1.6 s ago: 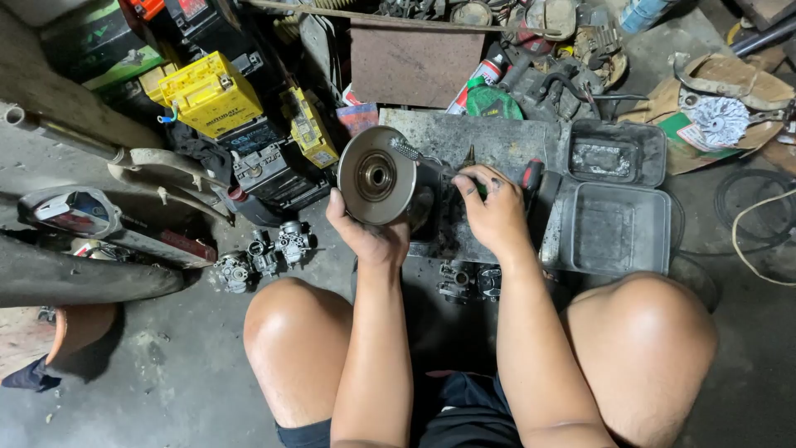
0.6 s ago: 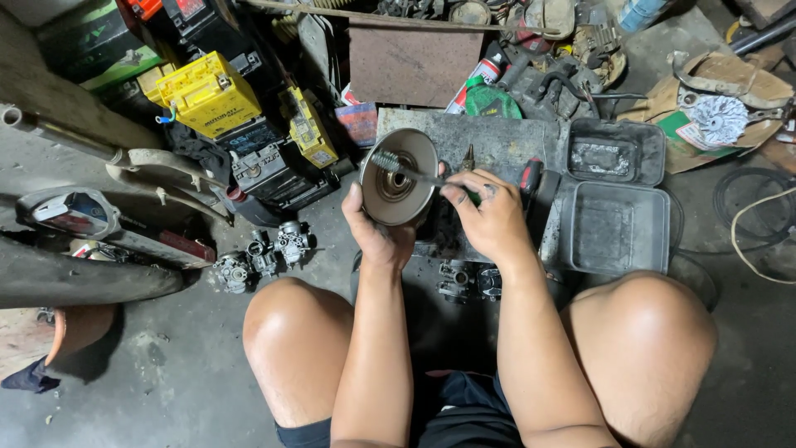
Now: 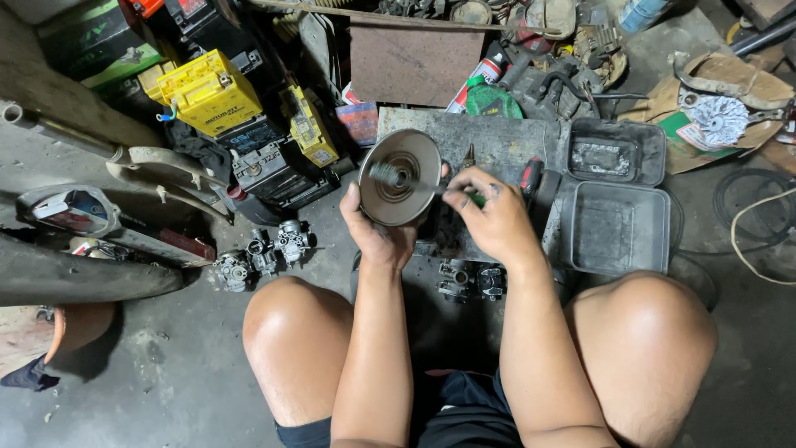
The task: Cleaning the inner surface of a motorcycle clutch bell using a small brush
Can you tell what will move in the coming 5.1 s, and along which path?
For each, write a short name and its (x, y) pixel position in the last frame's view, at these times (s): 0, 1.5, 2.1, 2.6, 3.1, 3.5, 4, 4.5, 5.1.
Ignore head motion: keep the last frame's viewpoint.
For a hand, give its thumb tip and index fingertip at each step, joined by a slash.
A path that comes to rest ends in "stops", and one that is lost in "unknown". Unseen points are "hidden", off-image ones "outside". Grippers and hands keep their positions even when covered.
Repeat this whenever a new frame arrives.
round metal clutch pulley with shaft: (399, 178) (378, 176) (371, 176) (369, 176) (368, 174) (363, 175) stops
small green-handled brush: (428, 187) (445, 204) (437, 210) (434, 210) (421, 214) (436, 195) (405, 215) (418, 194) (423, 193)
left hand: (344, 187)/(381, 155) (334, 193)/(357, 152) (325, 198)/(346, 153) (326, 199)/(346, 152) (327, 204)/(339, 161) (323, 204)/(336, 159) (310, 208)/(325, 159) (310, 208)/(322, 158) (315, 201)/(331, 152)
right hand: (445, 192)/(448, 189) (472, 206)/(471, 210) (467, 206)/(465, 214) (460, 206)/(459, 215) (454, 212)/(450, 220) (466, 202)/(461, 206) (429, 217)/(427, 231) (443, 201)/(439, 206) (443, 200)/(443, 206)

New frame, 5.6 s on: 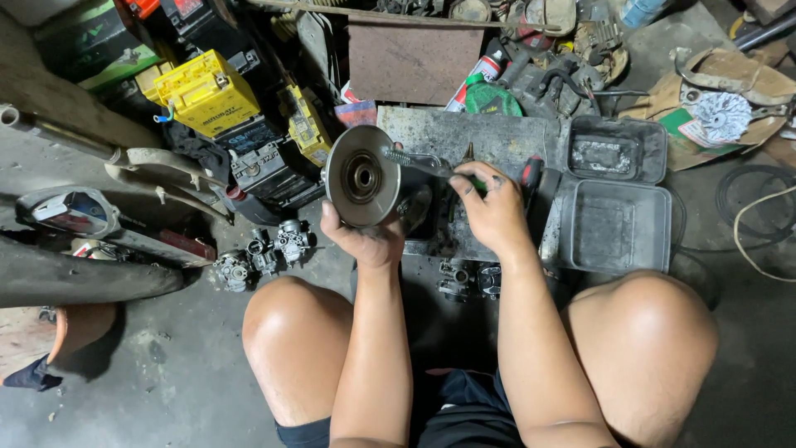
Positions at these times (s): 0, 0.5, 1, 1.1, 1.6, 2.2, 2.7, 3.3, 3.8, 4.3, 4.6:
round metal clutch pulley with shaft: (363, 175) (366, 181) (360, 181) (358, 180) (343, 180) (353, 178) (356, 179) (348, 179) (350, 177) stops
small green-handled brush: (434, 169) (430, 198) (425, 204) (429, 191) (432, 186) (441, 184) (436, 183) (452, 171) (408, 206) stops
left hand: (325, 209)/(336, 167) (330, 214)/(344, 172) (324, 216)/(336, 169) (324, 213)/(337, 167) (316, 213)/(318, 169) (328, 209)/(331, 172) (329, 209)/(332, 171) (306, 206)/(321, 161) stops
right hand: (452, 179)/(450, 175) (447, 202)/(443, 203) (447, 209)/(443, 214) (454, 201)/(450, 206) (450, 198)/(449, 204) (460, 194)/(463, 196) (455, 191)/(458, 192) (466, 180)/(468, 187) (433, 204)/(431, 216) stops

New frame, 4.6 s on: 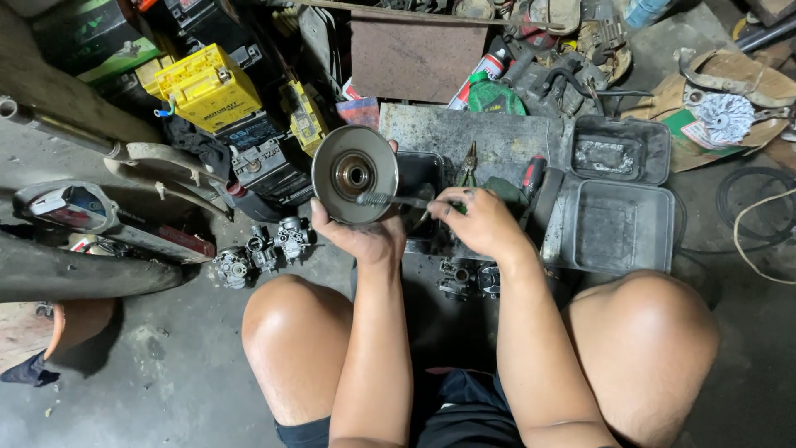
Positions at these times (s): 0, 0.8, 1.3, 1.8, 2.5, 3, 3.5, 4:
round metal clutch pulley with shaft: (354, 174) (384, 172) (376, 171) (373, 174) (386, 175) (388, 175) (379, 173) (374, 174)
small green-handled brush: (410, 202) (436, 169) (442, 169) (440, 182) (441, 176) (434, 175) (429, 193) (440, 176)
left hand: (305, 201)/(322, 157) (330, 182)/(362, 148) (319, 188)/(352, 151) (315, 187)/(351, 145) (329, 191)/(362, 156) (332, 191)/(364, 154) (326, 191)/(356, 151) (321, 191)/(355, 149)
right hand: (433, 201)/(435, 215) (457, 175)/(459, 173) (467, 182)/(464, 184) (466, 190)/(462, 196) (466, 186)/(460, 197) (459, 186)/(453, 198) (459, 197)/(457, 201) (467, 184)/(466, 188)

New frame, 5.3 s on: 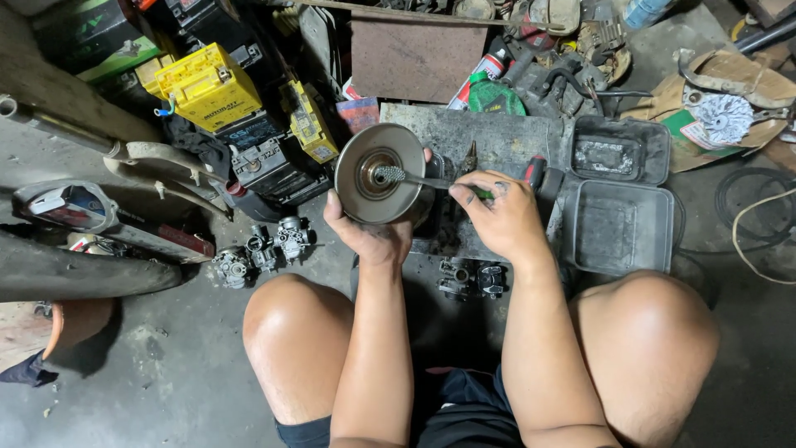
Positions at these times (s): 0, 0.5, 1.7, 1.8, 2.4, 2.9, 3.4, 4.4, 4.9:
round metal clutch pulley with shaft: (379, 173) (374, 173) (374, 173) (377, 173) (374, 176) (376, 176) (375, 176) (386, 164) (413, 174)
small green-handled brush: (430, 182) (430, 188) (420, 206) (416, 201) (424, 199) (427, 187) (425, 195) (455, 167) (464, 184)
left hand: (319, 190)/(356, 147) (319, 194)/(351, 149) (328, 198)/(350, 151) (330, 197)/(353, 151) (318, 200)/(346, 149) (320, 201)/(349, 149) (320, 194)/(353, 149) (391, 188)/(377, 162) (436, 204)/(398, 166)
right hand: (455, 188)/(452, 192) (460, 196)/(457, 202) (453, 202)/(447, 215) (445, 200)/(441, 212) (450, 204)/(448, 208) (451, 193)/(450, 197) (452, 199)/(448, 206) (476, 182)/(479, 186) (475, 183)/(471, 178)

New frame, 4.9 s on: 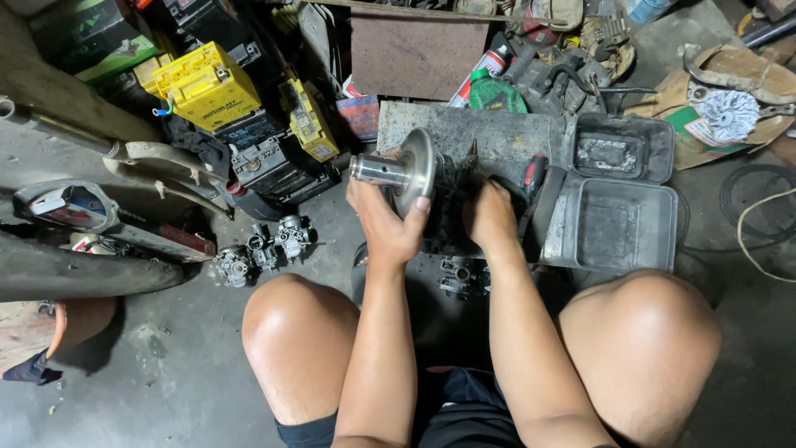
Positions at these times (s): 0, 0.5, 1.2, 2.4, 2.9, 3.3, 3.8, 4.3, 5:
round metal clutch pulley with shaft: (410, 172) (353, 174) (350, 174) (355, 173) (361, 174) (353, 174) stops
small green-handled brush: (463, 182) (441, 175) (412, 197) (415, 205) (426, 181) (421, 192) (408, 208) (414, 195) (426, 179)
left hand: (434, 202)/(396, 164) (312, 200)/(327, 146) (308, 201)/(317, 153) (317, 203)/(325, 158) (322, 201)/(337, 150) (317, 201)/(322, 150) (314, 203)/(322, 155) (306, 201)/(322, 155) (317, 207)/(323, 167)
right hand: (474, 181)/(470, 176) (458, 189)/(460, 193) (436, 201)/(437, 209) (431, 202)/(430, 216) (447, 190)/(450, 193) (443, 199)/(442, 206) (432, 213)/(434, 227) (437, 203)/(436, 212) (447, 190)/(450, 196)

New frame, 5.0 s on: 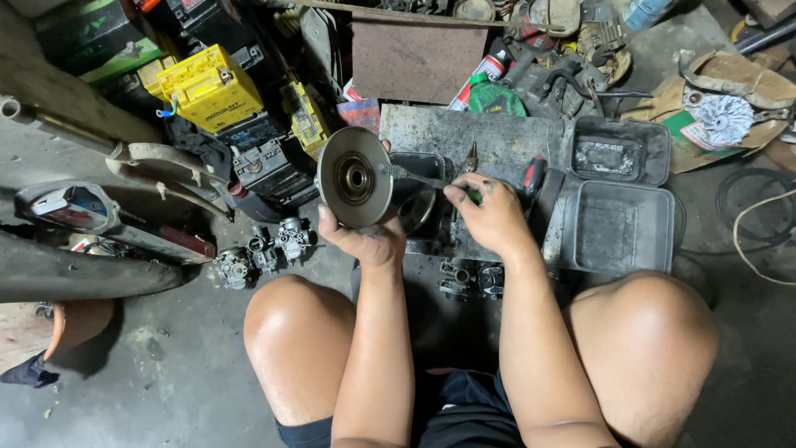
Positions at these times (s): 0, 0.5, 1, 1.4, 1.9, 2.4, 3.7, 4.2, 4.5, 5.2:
round metal clutch pulley with shaft: (354, 177) (357, 178) (353, 177) (354, 176) (368, 177) (400, 178) (395, 177) (380, 177) (386, 181) (399, 179)
small green-handled brush: (428, 180) (424, 188) (416, 202) (424, 179) (427, 175) (437, 167) (435, 174) (438, 162) (437, 160) (429, 189)
left hand: (320, 208)/(326, 168) (326, 205)/(331, 170) (319, 209)/(323, 165) (322, 207)/(326, 167) (326, 203)/(342, 152) (348, 195)/(380, 161) (345, 198)/(371, 161) (327, 202)/(351, 163) (335, 208)/(362, 166) (371, 206)/(376, 156)
right hand: (449, 192)/(452, 198) (447, 197)/(449, 207) (437, 210)/(438, 221) (442, 192)/(444, 194) (444, 193)/(449, 196) (447, 176)/(456, 177) (456, 186)/(459, 194) (456, 177)/(460, 182) (451, 181)/(458, 181) (445, 199)/(448, 206)

